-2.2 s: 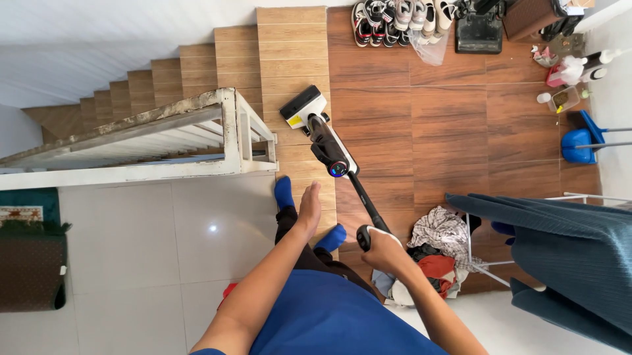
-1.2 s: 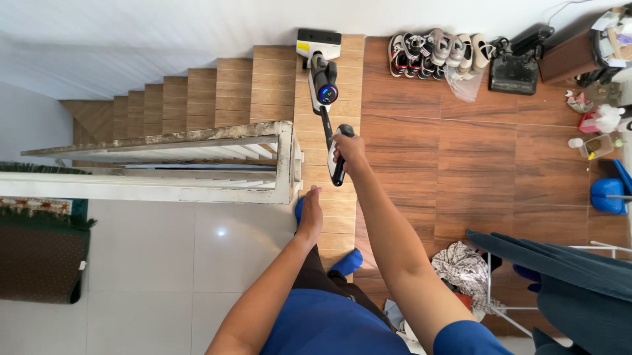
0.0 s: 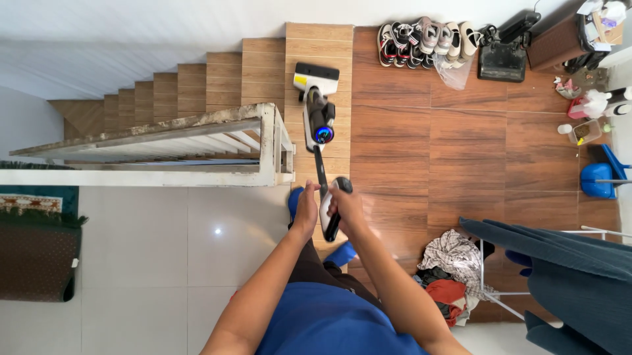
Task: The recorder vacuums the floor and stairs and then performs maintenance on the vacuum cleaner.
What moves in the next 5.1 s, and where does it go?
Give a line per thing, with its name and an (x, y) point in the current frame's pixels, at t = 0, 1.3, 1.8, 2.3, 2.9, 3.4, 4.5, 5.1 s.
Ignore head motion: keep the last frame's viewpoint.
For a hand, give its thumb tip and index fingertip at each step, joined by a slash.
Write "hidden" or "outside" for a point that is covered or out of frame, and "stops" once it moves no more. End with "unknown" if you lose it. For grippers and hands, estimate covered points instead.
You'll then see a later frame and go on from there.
black and white stick vacuum cleaner: (320, 130) (374, 197) (359, 191) (366, 208) (343, 103) (348, 129) (367, 142) (414, 119)
left hand: (308, 182)/(320, 188) (357, 217)/(365, 219) (348, 222)/(356, 222) (347, 214)/(356, 219) (327, 170)/(337, 178) (327, 185)/(337, 191) (359, 174)/(348, 186) (395, 133)/(382, 149)
right hand: (330, 187)/(335, 195) (415, 277)/(414, 271) (405, 269)/(402, 260) (395, 290)/(399, 290) (344, 164)/(349, 166) (346, 194)/(350, 198) (372, 208)/(375, 219) (407, 171)/(403, 181)

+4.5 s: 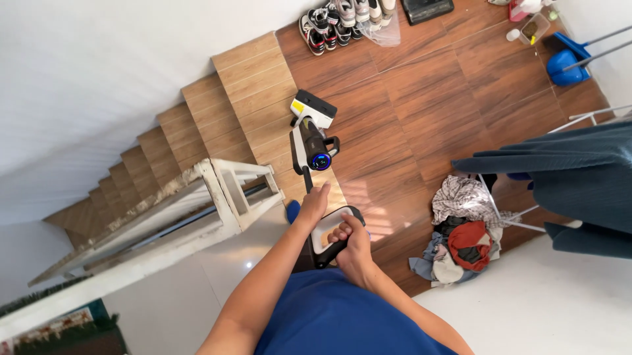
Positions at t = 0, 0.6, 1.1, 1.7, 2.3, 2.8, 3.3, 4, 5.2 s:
black and white stick vacuum cleaner: (314, 158) (347, 116) (408, 70) (455, 29) (439, 24) (440, 5) (519, 5) outside outside
left hand: (326, 182)/(324, 195) (339, 133)/(337, 150) (383, 92)/(376, 111) (380, 59)/(376, 74) (377, 42)/(370, 56) (394, 40)/(385, 55) (433, 0)/(423, 17) outside/(440, 7) outside/(452, 13)
right hand: (345, 214)/(351, 223) (362, 166)/(363, 177) (402, 113)/(399, 122) (428, 73)/(429, 79) (388, 65)/(388, 73) (404, 43)/(394, 53) (478, 32)/(470, 42) (445, 16)/(439, 29) (502, 9)/(486, 12)

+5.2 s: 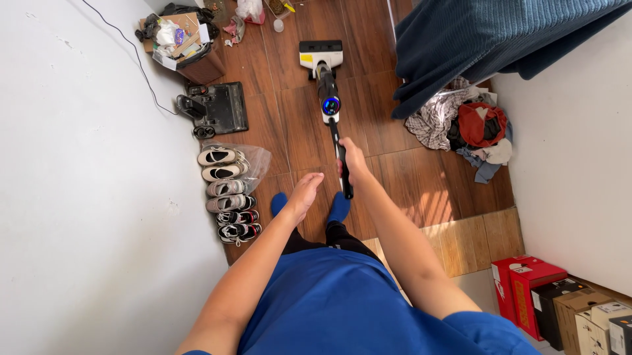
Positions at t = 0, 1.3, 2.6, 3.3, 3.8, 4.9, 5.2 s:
black and white stick vacuum cleaner: (330, 103) (329, 133) (381, 11) (344, 52) (348, 59) (343, 149) (372, 143)
left hand: (321, 175)/(324, 176) (336, 175)/(341, 182) (335, 100)/(335, 106) (324, 96)/(325, 104) (315, 118)/(315, 126) (326, 172)/(320, 177) (338, 144)/(334, 149)
right hand: (342, 139)/(341, 155) (352, 176)/(340, 191) (386, 53)/(379, 69) (341, 112)/(327, 122) (328, 113)/(321, 131) (308, 230)/(293, 221) (322, 206)/(313, 193)

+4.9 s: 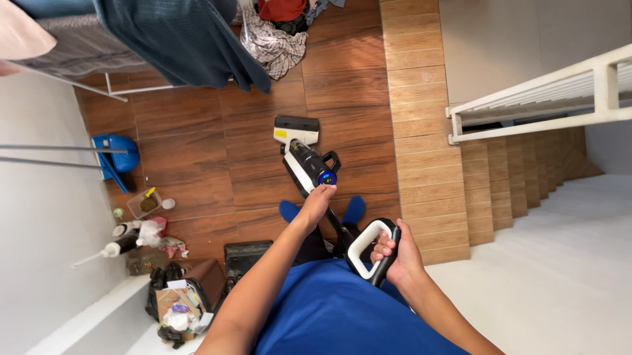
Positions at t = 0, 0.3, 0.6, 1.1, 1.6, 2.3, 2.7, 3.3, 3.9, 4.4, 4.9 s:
black and white stick vacuum cleaner: (316, 174) (315, 143) (332, 107) (367, 73) (375, 148) (378, 99) (388, 100) (391, 121) stops
left hand: (334, 186)/(338, 191) (306, 171)/(310, 174) (304, 154)/(307, 158) (326, 132)/(328, 136) (343, 141)/(344, 148) (381, 153)/(380, 158) (399, 154)/(399, 159) (408, 148)/(408, 153) (410, 144)/(409, 151) (405, 144)/(404, 148) (406, 143)/(404, 147)
right hand: (398, 218)/(389, 235) (373, 199)/(361, 210) (382, 157)/(372, 169) (398, 116)/(391, 137) (397, 213)/(393, 233) (402, 145)/(397, 163) (423, 143)/(418, 157) (433, 166)/(427, 179) (433, 164)/(427, 178) (429, 162)/(424, 178) (430, 156)/(425, 171)

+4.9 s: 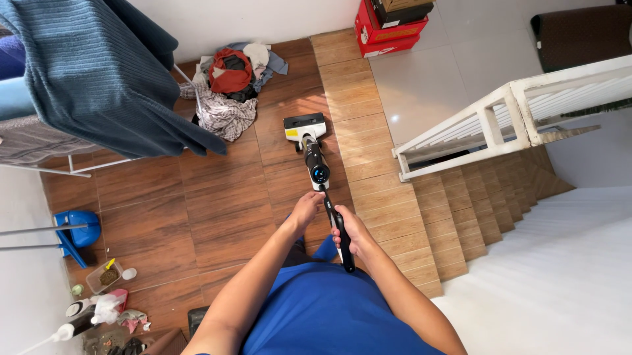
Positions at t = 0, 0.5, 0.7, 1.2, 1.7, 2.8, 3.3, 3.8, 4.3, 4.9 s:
black and white stick vacuum cleaner: (318, 170) (319, 169) (319, 168) (318, 167) (317, 152) (312, 106) (298, 110) stops
left hand: (323, 194)/(325, 197) (322, 192)/(326, 196) (323, 192)/(326, 195) (325, 191)/(328, 194) (318, 159)/(330, 167) (284, 29)/(291, 32) (342, 36)/(345, 41) outside outside outside
right hand: (338, 205)/(336, 219) (338, 201)/(337, 218) (338, 198)/(337, 215) (339, 196)/(338, 214) (330, 140)/(324, 157) outside outside outside outside outside

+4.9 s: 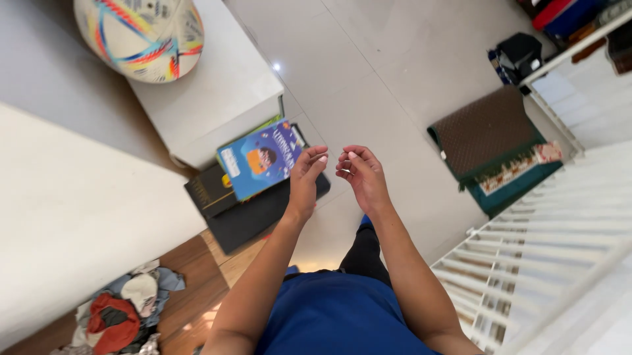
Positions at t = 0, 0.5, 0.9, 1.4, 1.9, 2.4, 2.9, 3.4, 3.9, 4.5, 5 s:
left hand: (322, 159)/(325, 150) (366, 54)/(361, 49) (310, 6)/outside outside outside outside outside outside outside outside outside
right hand: (353, 154)/(347, 149) (395, 46)/(388, 47) outside outside outside outside outside outside outside outside outside

